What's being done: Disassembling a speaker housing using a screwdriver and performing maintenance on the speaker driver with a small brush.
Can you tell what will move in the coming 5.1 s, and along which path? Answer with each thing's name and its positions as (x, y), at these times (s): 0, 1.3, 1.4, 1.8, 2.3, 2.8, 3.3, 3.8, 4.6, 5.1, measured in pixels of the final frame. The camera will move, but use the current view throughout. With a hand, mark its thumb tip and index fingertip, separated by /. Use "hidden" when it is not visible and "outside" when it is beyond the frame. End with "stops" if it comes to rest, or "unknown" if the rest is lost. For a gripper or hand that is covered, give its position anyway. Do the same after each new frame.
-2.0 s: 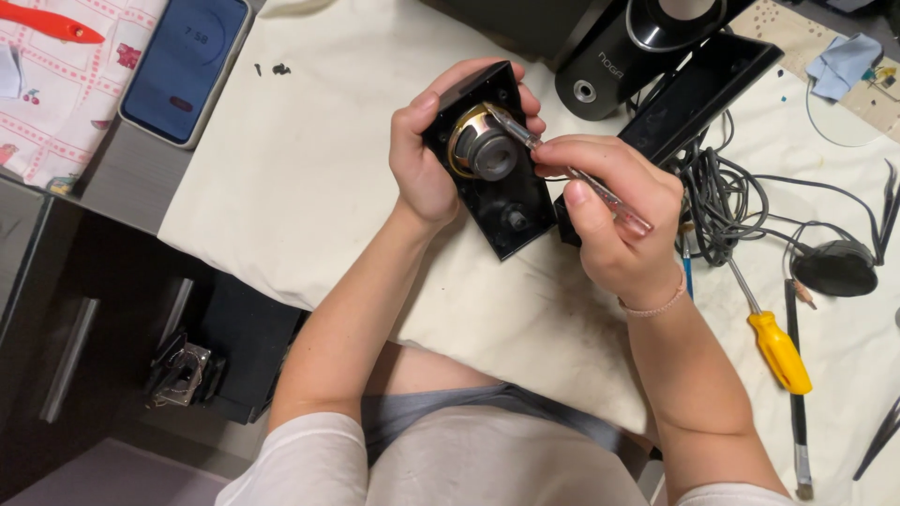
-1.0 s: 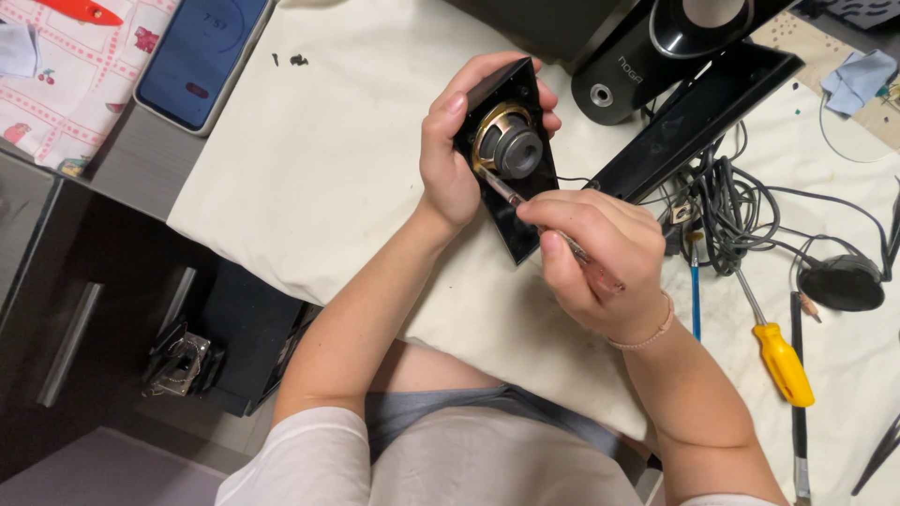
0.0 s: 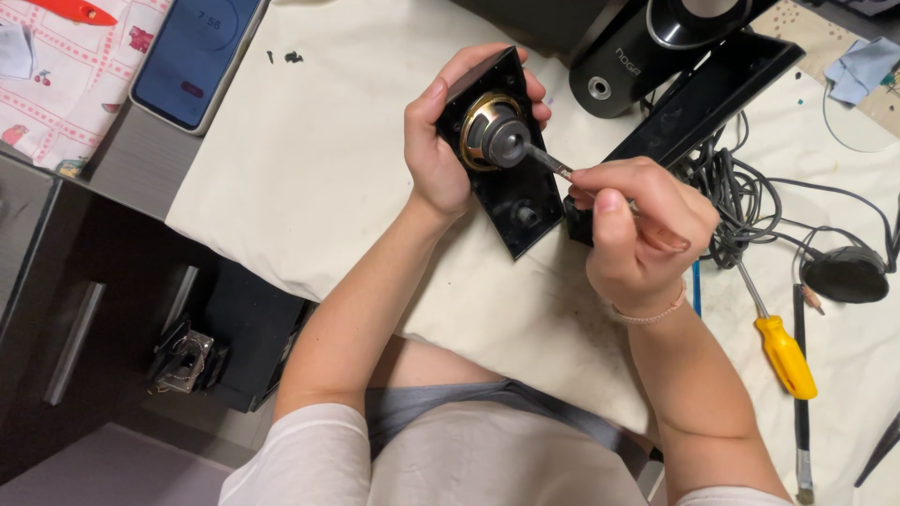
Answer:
black speaker panel with driver: (502, 152) (513, 160) (515, 160) (520, 163) (526, 167) (521, 165) (520, 160) (531, 167) (532, 169) (526, 163)
small brush with clear pink handle: (602, 193) (602, 233) (602, 235) (631, 228) (665, 205) (671, 187) (633, 224) (625, 250) (679, 206) (633, 211)
left hand: (444, 84)/(518, 61) (466, 99)/(538, 71) (472, 102)/(540, 75) (480, 112)/(550, 82) (487, 120)/(557, 87) (479, 114)/(553, 86) (475, 106)/(542, 77) (495, 125)/(560, 87) (498, 128)/(564, 92) (478, 113)/(550, 83)
right hand: (611, 182)/(580, 182) (615, 229)/(579, 220) (607, 232)/(575, 217) (636, 215)/(610, 206) (678, 191)/(650, 190) (691, 165)/(656, 170) (642, 203)/(612, 208) (619, 244)/(602, 233) (688, 186)/(655, 187) (629, 196)/(608, 200)

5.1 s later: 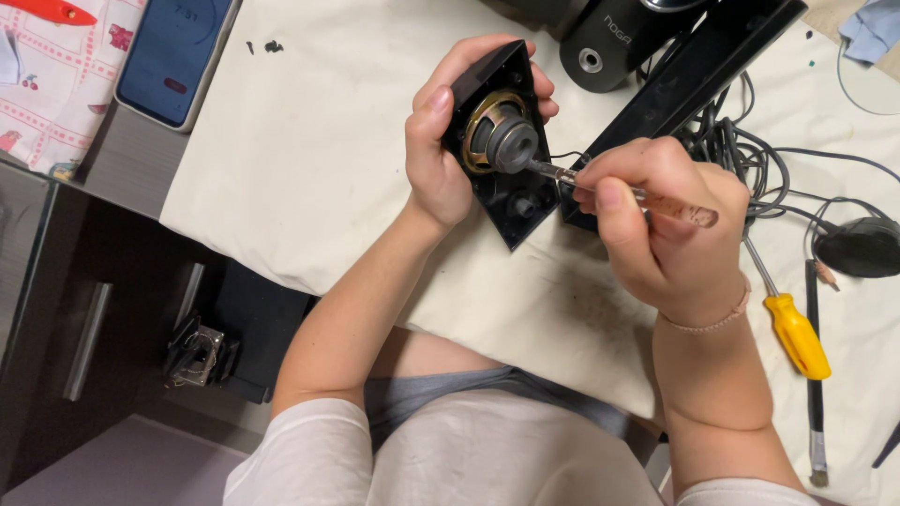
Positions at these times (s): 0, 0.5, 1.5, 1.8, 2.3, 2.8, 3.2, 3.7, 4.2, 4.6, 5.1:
black speaker panel with driver: (503, 143) (509, 150) (517, 155) (519, 154) (507, 144) (506, 145) (504, 142) (508, 142) (504, 141) (493, 141) (485, 139)
small brush with clear pink handle: (619, 190) (669, 208) (637, 192) (656, 167) (627, 148) (617, 145) (611, 136) (626, 125) (604, 142) (593, 143) (572, 170)
left hand: (447, 92)/(526, 57) (469, 108)/(544, 65) (477, 119)/(556, 77) (474, 121)/(555, 77) (440, 89)/(530, 62) (433, 77)/(524, 60) (425, 71)/(515, 57) (430, 73)/(517, 59) (429, 70)/(515, 57) (420, 61)/(506, 48) (413, 61)/(490, 42)
right hand: (613, 174)/(594, 179) (640, 191)/(639, 184) (620, 175)/(594, 165) (641, 145)/(617, 138) (617, 133)/(587, 130) (607, 127)/(578, 134) (601, 115)/(578, 127) (620, 103)/(592, 116) (584, 123)/(566, 142) (579, 122)/(556, 140) (561, 156)/(540, 163)

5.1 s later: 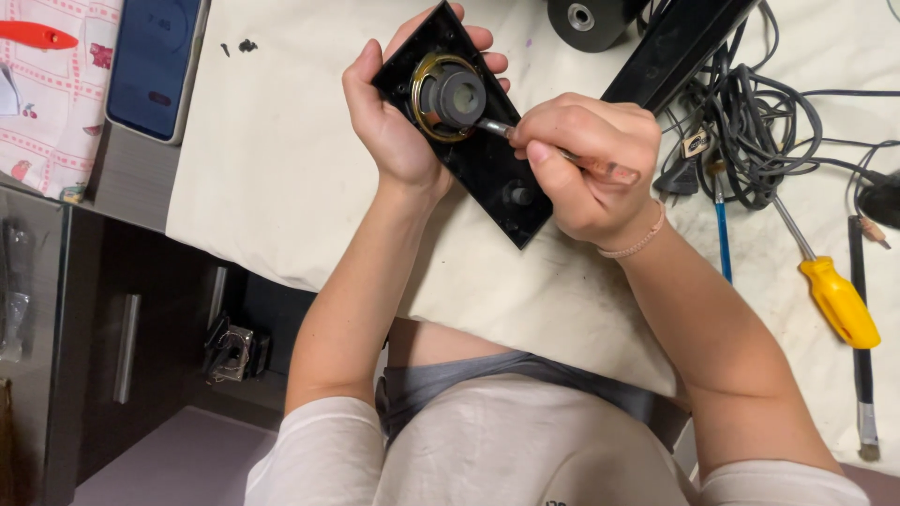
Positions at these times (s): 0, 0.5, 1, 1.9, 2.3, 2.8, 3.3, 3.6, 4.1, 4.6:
black speaker panel with driver: (464, 121) (461, 122) (451, 116) (452, 117) (461, 126) (472, 136) (479, 137) (473, 131) (461, 122) (452, 122)
small brush with clear pink handle: (553, 149) (532, 171) (525, 196) (517, 222) (548, 195) (582, 193) (560, 202) (532, 218) (509, 202) (516, 201)
left hand: (374, 45)/(458, 13) (373, 44)/(456, 16) (367, 60)/(434, 13) (372, 78)/(433, 13) (395, 95)/(470, 24) (415, 108)/(507, 34) (426, 105)/(520, 40) (416, 98)/(506, 30) (391, 71)/(479, 25) (380, 56)/(449, 43)
right hand: (537, 135)/(519, 144) (518, 161)/(508, 166) (513, 194)/(496, 182) (505, 227)/(491, 201) (536, 192)/(513, 168) (573, 191)/(553, 172) (539, 186)/(518, 166) (517, 207)/(514, 190) (503, 193)/(474, 187) (503, 185)/(481, 188)

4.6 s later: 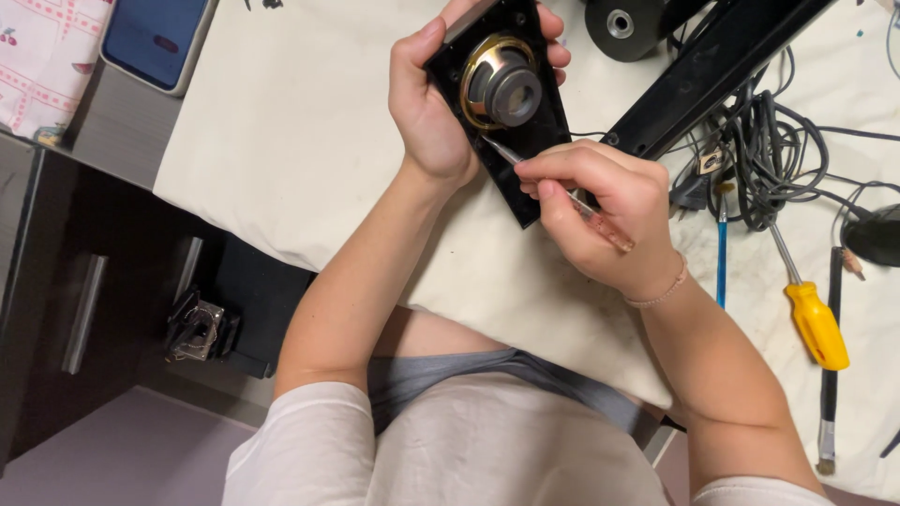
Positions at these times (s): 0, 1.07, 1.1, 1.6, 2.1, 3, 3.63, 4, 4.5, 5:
black speaker panel with driver: (502, 103) (505, 106) (506, 106) (504, 106) (503, 108) (478, 139) (461, 151) (471, 150) stops
small brush with clear pink handle: (555, 191) (577, 182) (576, 183) (586, 163) (580, 147) (538, 160) (523, 173) (522, 184) (519, 186) (521, 194)
left hand: (439, 24)/(513, 20) (435, 19)/(515, 26) (436, 21)/(512, 27) (436, 17)/(519, 27) (435, 13)/(514, 29) (380, 80)/(447, 46) (385, 58)/(479, 37) (399, 54)/(493, 45) (399, 57)/(489, 45) (392, 48)/(495, 52)
right hand: (545, 174)/(520, 174) (558, 175)/(547, 160) (558, 175)/(546, 161) (576, 159)/(565, 148) (575, 145)/(558, 124) (533, 158)/(525, 154) (511, 164)/(502, 152) (515, 177)/(507, 180) (512, 178)/(500, 179) (511, 185)/(501, 185)

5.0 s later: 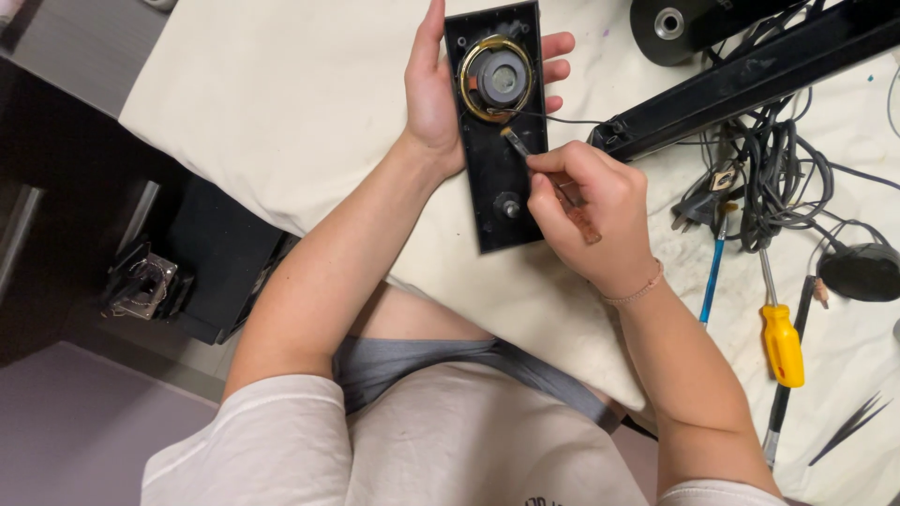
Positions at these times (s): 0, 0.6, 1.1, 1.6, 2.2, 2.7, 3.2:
small brush with clear pink handle: (551, 186) (541, 187) (541, 183) (533, 180) (536, 182) (543, 199) (550, 196)
left hand: (438, 1)/(546, 29) (436, 1)/(540, 35) (437, 1)/(540, 34) outside/(547, 25) (441, 1)/(546, 25) outside/(544, 22) (431, 2)/(534, 13)
right hand: (541, 175)/(531, 173) (531, 180)/(534, 185) (543, 183)/(524, 171) (533, 179)/(521, 168) (536, 178)/(521, 172) (547, 199)/(514, 189) (552, 194)/(523, 186)

